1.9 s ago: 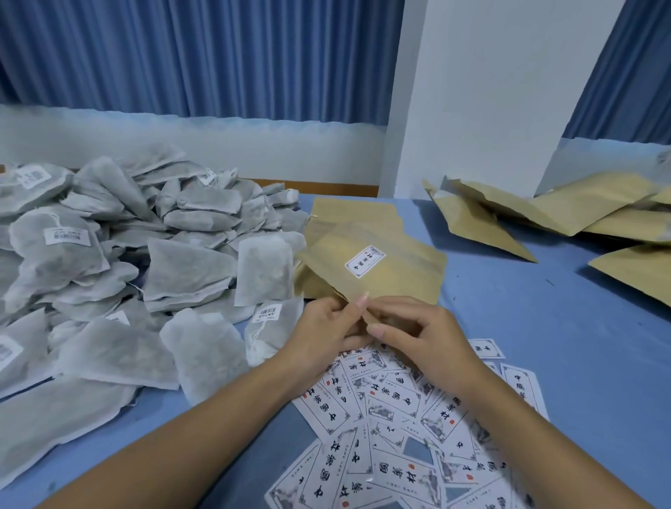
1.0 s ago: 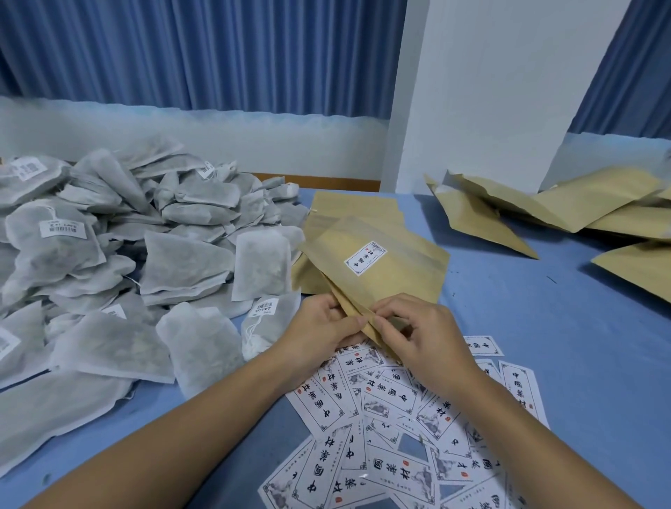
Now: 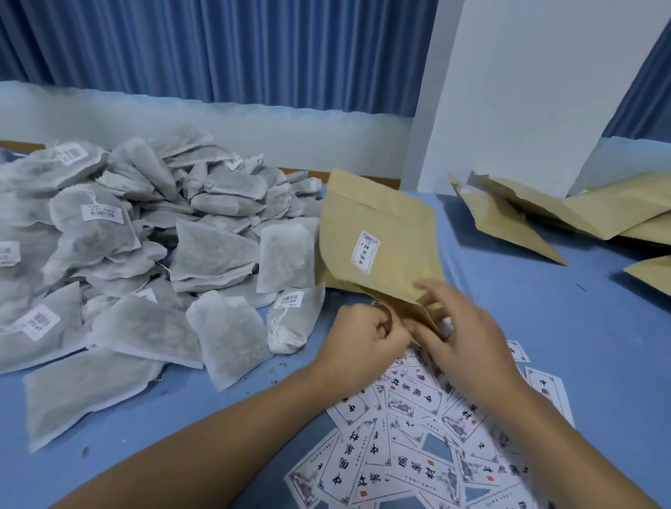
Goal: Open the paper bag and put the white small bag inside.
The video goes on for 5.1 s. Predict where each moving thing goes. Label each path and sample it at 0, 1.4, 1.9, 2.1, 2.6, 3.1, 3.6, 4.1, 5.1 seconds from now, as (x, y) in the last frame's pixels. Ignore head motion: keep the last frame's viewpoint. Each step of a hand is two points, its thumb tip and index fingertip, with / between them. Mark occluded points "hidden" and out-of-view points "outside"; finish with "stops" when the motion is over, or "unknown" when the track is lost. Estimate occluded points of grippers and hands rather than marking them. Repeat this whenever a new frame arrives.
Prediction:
labeled kraft paper bag: (380, 247) (366, 210) (387, 222) (387, 234) (382, 248) (390, 246) (374, 240) (377, 235) (377, 246)
white sachet with barcode tag: (294, 318) (294, 318) (294, 318) (294, 318) (294, 318) (294, 318) (294, 318) (294, 318) (276, 320)
white printed label card: hidden hidden hidden hidden hidden (442, 313) (394, 269) hidden hidden
white printed label card: hidden hidden hidden hidden hidden hidden (423, 326) (395, 355) (395, 355)
left hand: (400, 323)/(384, 348) (400, 259)/(397, 240) (415, 213)/(420, 218) (439, 254)/(439, 256) (473, 364)/(466, 327) (448, 310)/(449, 317) (365, 271)/(371, 264) (390, 262)/(394, 264) (357, 319)/(362, 312)
right hand: (409, 321)/(409, 298) (424, 251)/(405, 226) (447, 215)/(427, 192) (443, 225)/(421, 205) (437, 234)/(408, 219) (450, 237)/(417, 221) (440, 246)/(411, 237) (436, 244)/(408, 233) (411, 251)/(408, 259)

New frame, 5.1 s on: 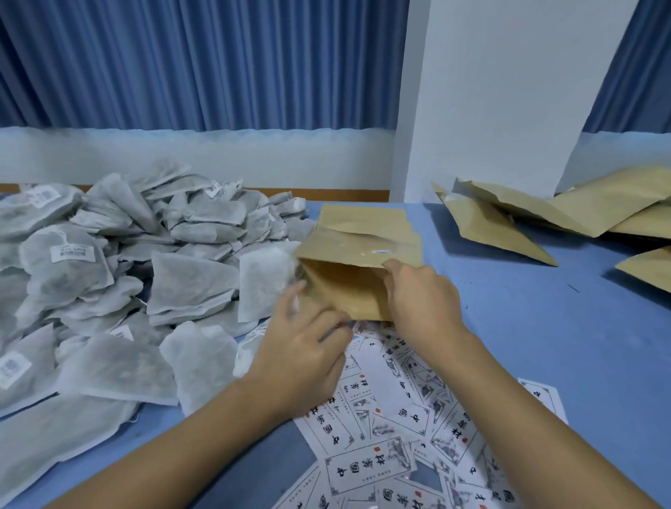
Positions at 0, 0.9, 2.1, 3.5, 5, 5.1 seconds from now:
labeled kraft paper bag: (356, 262) (357, 258) (344, 264) (340, 257) (354, 253) (363, 255)
white sachet with barcode tag: (252, 348) (349, 317) hidden hidden hidden hidden
white sachet: (264, 283) (264, 283) (264, 283) (378, 303) hidden hidden
white sachet: (192, 281) (192, 281) (192, 281) (192, 281) (280, 239) (330, 251)
left hand: (337, 340)/(343, 333) (315, 315)/(336, 301) (348, 326)/(357, 319) (370, 296)/(375, 301) (278, 285)/(267, 240) (301, 291)/(314, 261)
right hand: (390, 266)/(390, 274) (382, 276)/(386, 292) (388, 310)/(378, 286) (399, 285)/(385, 266) (405, 277)/(416, 240) (404, 278)/(416, 240)

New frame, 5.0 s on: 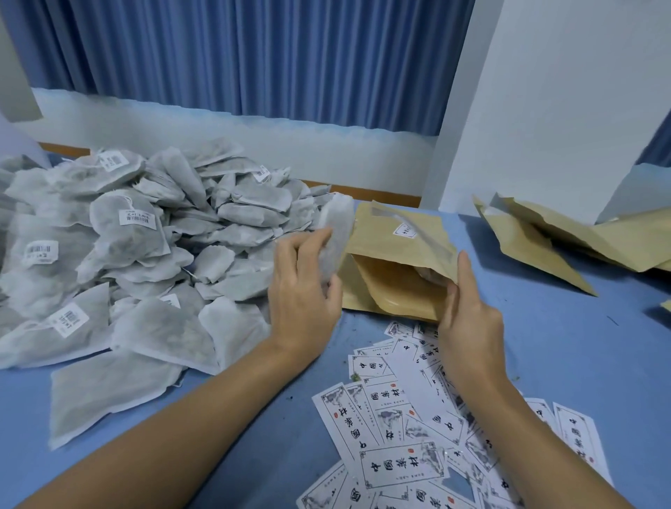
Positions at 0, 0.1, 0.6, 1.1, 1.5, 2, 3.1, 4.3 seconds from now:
white sachet: (332, 231) (385, 250) (405, 299) hidden hidden hidden hidden hidden
white sachet with barcode tag: (250, 281) (250, 281) (250, 281) (250, 281) (250, 281) (250, 281) (380, 335) hidden
left hand: (326, 276)/(324, 230) (351, 285)/(373, 257) (370, 345)/(416, 313) (420, 285)/(419, 277) (433, 297)/(439, 304) (347, 294)/(345, 294) (363, 331)/(374, 321) (386, 313)/(394, 312)
right hand: (451, 285)/(466, 250) (450, 286)/(466, 249) (449, 291)/(445, 254) (439, 296)/(429, 258) (439, 302)/(427, 263) (443, 301)/(427, 268) (444, 300)/(426, 272) (435, 302)/(416, 271)

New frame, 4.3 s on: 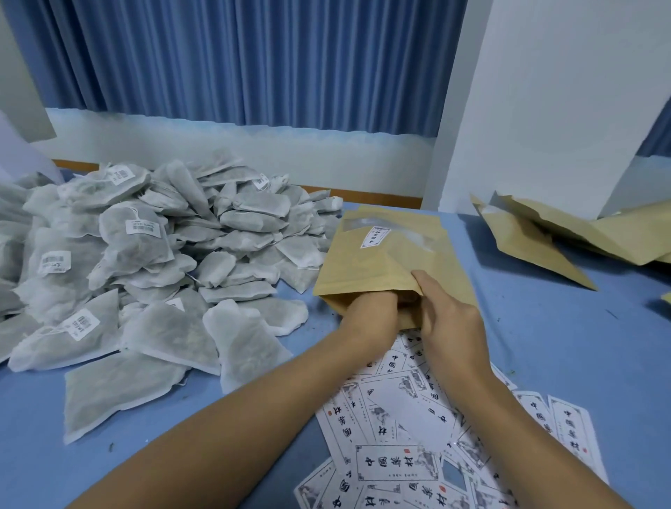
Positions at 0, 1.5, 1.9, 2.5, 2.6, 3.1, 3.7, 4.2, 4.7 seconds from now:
labeled kraft paper bag: (386, 260) (383, 261) (395, 259) (384, 257) (378, 258) (388, 256) (400, 257) (380, 252) (370, 274)
white sachet: (277, 314) (295, 284) (351, 273) (394, 308) (410, 305) hidden hidden hidden hidden
left hand: (383, 312)/(391, 311) (271, 304)/(285, 302) (316, 292)/(332, 265) (365, 329)/(382, 312) (377, 315)/(388, 305) (410, 282)/(401, 286) (391, 337)/(413, 343) (411, 305)/(404, 295) (357, 285)/(375, 291)
right hand: (428, 299)/(409, 269) (434, 304)/(419, 276) (437, 303)/(421, 273) (435, 299)/(418, 274) (434, 304)/(413, 273) (434, 302)/(420, 268) (465, 283)/(454, 266) (451, 300)/(424, 256) (446, 292)/(439, 306)

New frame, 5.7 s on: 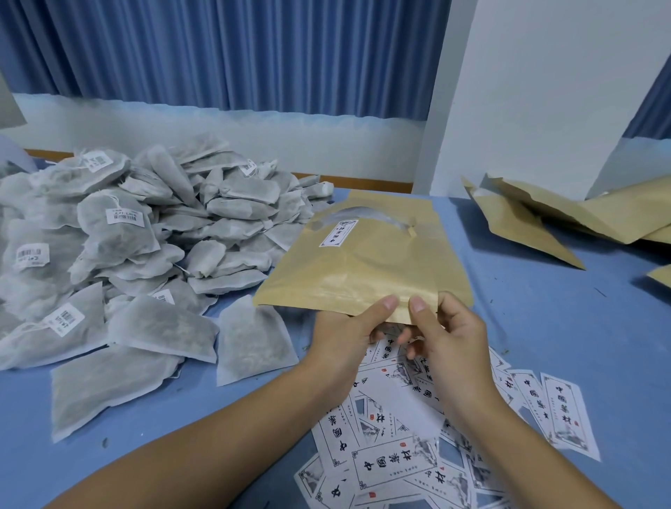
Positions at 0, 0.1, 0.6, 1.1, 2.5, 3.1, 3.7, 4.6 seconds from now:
labeled kraft paper bag: (362, 262) (360, 265) (369, 260) (376, 265) (412, 268) (428, 269) (437, 272) (443, 267)
left hand: (395, 301)/(388, 311) (393, 302)/(383, 318) (382, 292)/(380, 299) (393, 303)/(389, 304) (395, 295)/(398, 303) (396, 297)/(397, 304) (388, 291)/(395, 320) (397, 300)/(393, 270)
right hand: (414, 298)/(414, 319) (411, 300)/(413, 322) (418, 293)/(413, 298) (404, 302)/(405, 313) (402, 302)/(406, 301) (409, 298)/(413, 307) (397, 301)/(398, 311) (442, 303)/(442, 280)

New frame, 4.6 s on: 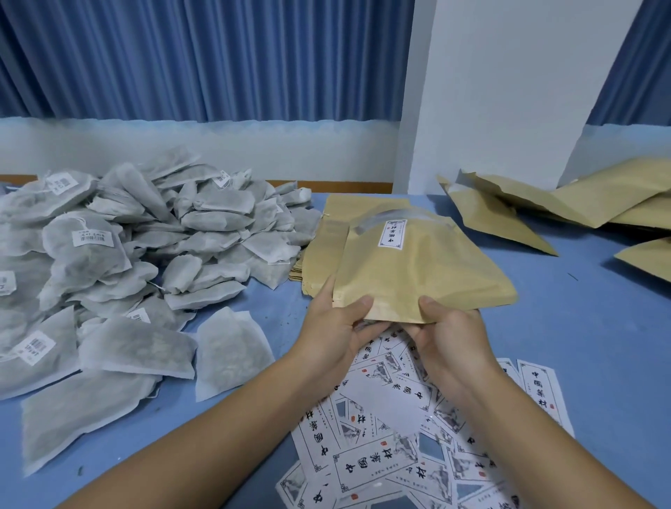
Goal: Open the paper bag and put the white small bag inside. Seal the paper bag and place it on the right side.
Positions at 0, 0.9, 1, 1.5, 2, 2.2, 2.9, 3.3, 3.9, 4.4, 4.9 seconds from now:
labeled kraft paper bag: (414, 264) (542, 177) (565, 178) stops
plain kraft paper bag: (327, 250) (327, 250) (327, 250) (327, 250) (368, 247) (369, 248) (364, 262) (366, 259) (360, 272) (349, 279) (342, 307)
left hand: (373, 301)/(367, 270) (462, 189)/(442, 189) (436, 224)/(424, 213) (372, 307)/(363, 272) (353, 299)/(353, 294) (338, 297)/(344, 300) (364, 323)/(366, 317) (332, 327)/(356, 319) (337, 312)/(348, 300) (336, 295)/(334, 294) (271, 274)/(280, 275)
right hand: (417, 300)/(416, 277) (496, 203)/(502, 203) (469, 229)/(468, 216) (373, 305)/(386, 262) (370, 312)/(387, 304) (378, 300)/(386, 307) (381, 309)/(386, 321) (376, 307)/(382, 326) (400, 291)/(400, 306) (347, 322)/(348, 323) (444, 268)/(442, 279)

